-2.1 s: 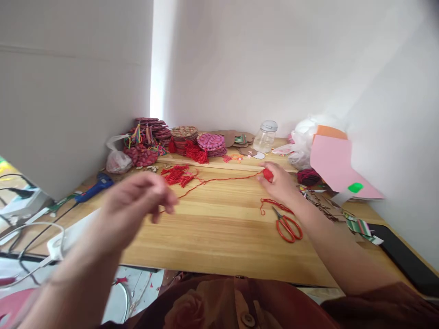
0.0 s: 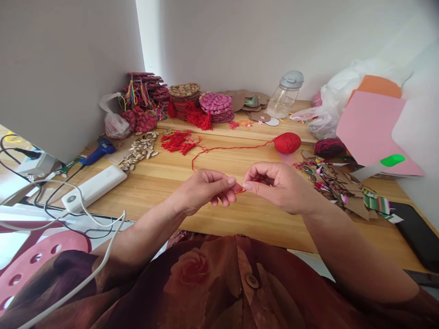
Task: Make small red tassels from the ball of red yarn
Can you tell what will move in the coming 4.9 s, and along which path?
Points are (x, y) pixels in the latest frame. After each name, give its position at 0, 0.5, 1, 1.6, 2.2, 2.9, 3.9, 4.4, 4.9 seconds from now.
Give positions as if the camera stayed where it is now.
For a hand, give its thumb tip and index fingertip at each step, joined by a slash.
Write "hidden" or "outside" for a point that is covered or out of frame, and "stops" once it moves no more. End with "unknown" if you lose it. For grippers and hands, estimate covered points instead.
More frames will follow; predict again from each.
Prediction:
red yarn bundle (tassel in the making): hidden hidden hidden hidden hidden hidden (232, 174) (240, 186) (232, 171)
left hand: (238, 180)/(239, 191) (245, 186)/(243, 193) (249, 186)/(245, 193) (248, 188)/(245, 190) (248, 184)/(246, 189) (252, 188)/(246, 190) (235, 156)/(233, 158) (244, 182)/(242, 187) (231, 158)/(233, 162)
right hand: (244, 185)/(247, 189) (246, 186)/(248, 190) (250, 185)/(250, 188) (249, 183)/(250, 186) (250, 181)/(252, 185) (250, 182)/(251, 186) (243, 190)/(243, 199) (252, 161)/(251, 172) (238, 184)/(237, 193)

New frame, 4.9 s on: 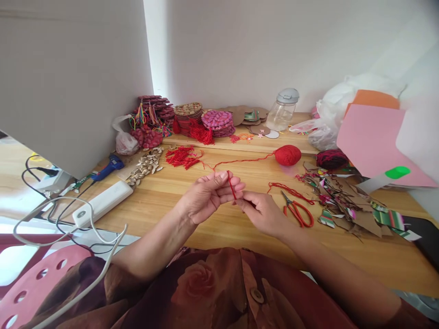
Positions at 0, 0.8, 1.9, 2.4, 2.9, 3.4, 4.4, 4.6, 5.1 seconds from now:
red yarn bundle (tassel in the making): (231, 186) (240, 197) (240, 194) (227, 179) (237, 184) (236, 186) (235, 173) (232, 174) (233, 197)
left hand: (229, 176)/(232, 179) (238, 197)/(238, 199) (241, 194)/(239, 197) (224, 168)/(226, 171) (242, 181)/(241, 184) (239, 176)/(238, 184) (230, 162)/(234, 166) (227, 161)/(230, 167) (237, 189)/(235, 195)
right hand: (238, 200)/(237, 209) (245, 184)/(247, 195) (247, 181)/(248, 192) (239, 196)/(239, 205) (245, 190)/(245, 197) (248, 183)/(247, 190) (243, 189)/(242, 193) (256, 178)/(250, 172) (294, 213)/(303, 217)

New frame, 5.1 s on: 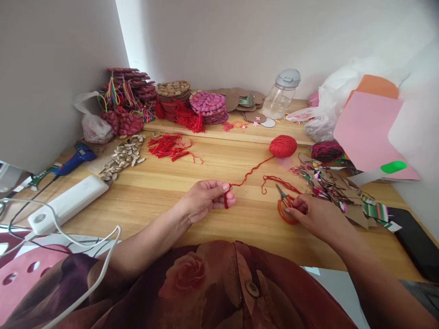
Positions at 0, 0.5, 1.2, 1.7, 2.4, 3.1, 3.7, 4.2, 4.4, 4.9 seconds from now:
red-handled scissors: (286, 203) (296, 210) (266, 225) (265, 222) (266, 215) (308, 219) (306, 226) stops
red yarn bundle (tassel in the making): (227, 196) (226, 199) (230, 203) (234, 205) (236, 205) (218, 187) (226, 215) (227, 209) (227, 208) (238, 194)
left hand: (231, 187)/(229, 193) (230, 193)/(231, 192) (236, 206)/(234, 197) (239, 209)/(237, 200) (242, 211)/(242, 200) (221, 179)/(220, 172) (240, 209)/(239, 183) (237, 205)/(238, 180) (238, 203)/(241, 182) (235, 182)/(248, 179)
right hand: (289, 209)/(297, 212) (295, 210)/(299, 214) (259, 230)/(268, 236) (254, 229)/(262, 232) (252, 219)/(260, 226) (297, 220)/(316, 227) (257, 215)/(249, 200) (235, 207)/(226, 197) (237, 202)/(231, 196) (244, 179)/(244, 185)

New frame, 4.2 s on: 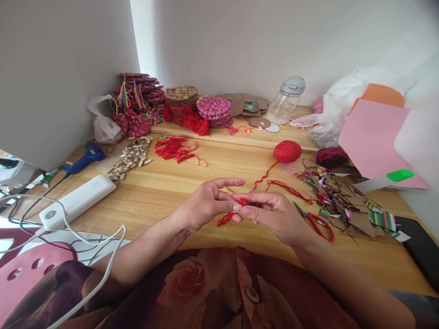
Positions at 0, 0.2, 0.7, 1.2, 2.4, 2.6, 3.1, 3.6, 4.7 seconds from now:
red yarn bundle (tassel in the making): (233, 211) (233, 210) (243, 197) (265, 183) (258, 189) (267, 182) (259, 185) (256, 180) (245, 178)
short piece of red yarn: (269, 190) (269, 190) (269, 190) (269, 190) (269, 190) (269, 190) (269, 190) (269, 190) (246, 189)
left hand: (243, 207)/(243, 183) (244, 205)/(246, 184) (242, 184)/(253, 182) (236, 213)/(233, 225) (251, 201)/(249, 209) (241, 182)/(243, 176) (257, 180)/(258, 191) (251, 185)/(248, 186) (246, 183)/(246, 183)
right hand: (241, 209)/(232, 199) (242, 203)/(236, 198) (250, 181)/(250, 187) (291, 159)/(290, 164) (289, 158)/(288, 162) (286, 159)/(284, 165) (275, 168)/(277, 170) (286, 161)/(282, 160) (251, 191)/(251, 191)

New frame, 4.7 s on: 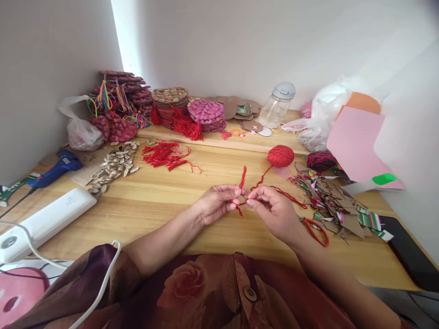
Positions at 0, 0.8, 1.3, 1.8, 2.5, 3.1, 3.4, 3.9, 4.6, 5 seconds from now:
red yarn bundle (tassel in the making): (241, 187) (246, 182) (248, 185) (250, 184) (248, 187) (240, 188) (241, 188) (241, 191) (244, 193) (242, 196)
short piece of red yarn: (244, 200) (237, 189) (236, 185) (238, 185) (240, 191) hidden hidden hidden (251, 176) (248, 179)
left hand: (243, 193)/(243, 192) (245, 190)/(242, 191) (242, 191)/(240, 193) (242, 189)/(241, 183) (234, 188)/(240, 188) (233, 188)/(239, 188) (236, 188)/(243, 186) (241, 192)/(239, 173) (247, 205)/(251, 197) (243, 197)/(248, 201)
right hand: (249, 201)/(249, 201) (238, 195)/(240, 181) (242, 185)/(240, 187) (245, 182)/(245, 185) (245, 186)/(252, 176) (239, 188)/(239, 184) (240, 188)/(238, 186) (240, 186)/(244, 194) (248, 180)/(254, 189) (246, 181)/(252, 190)

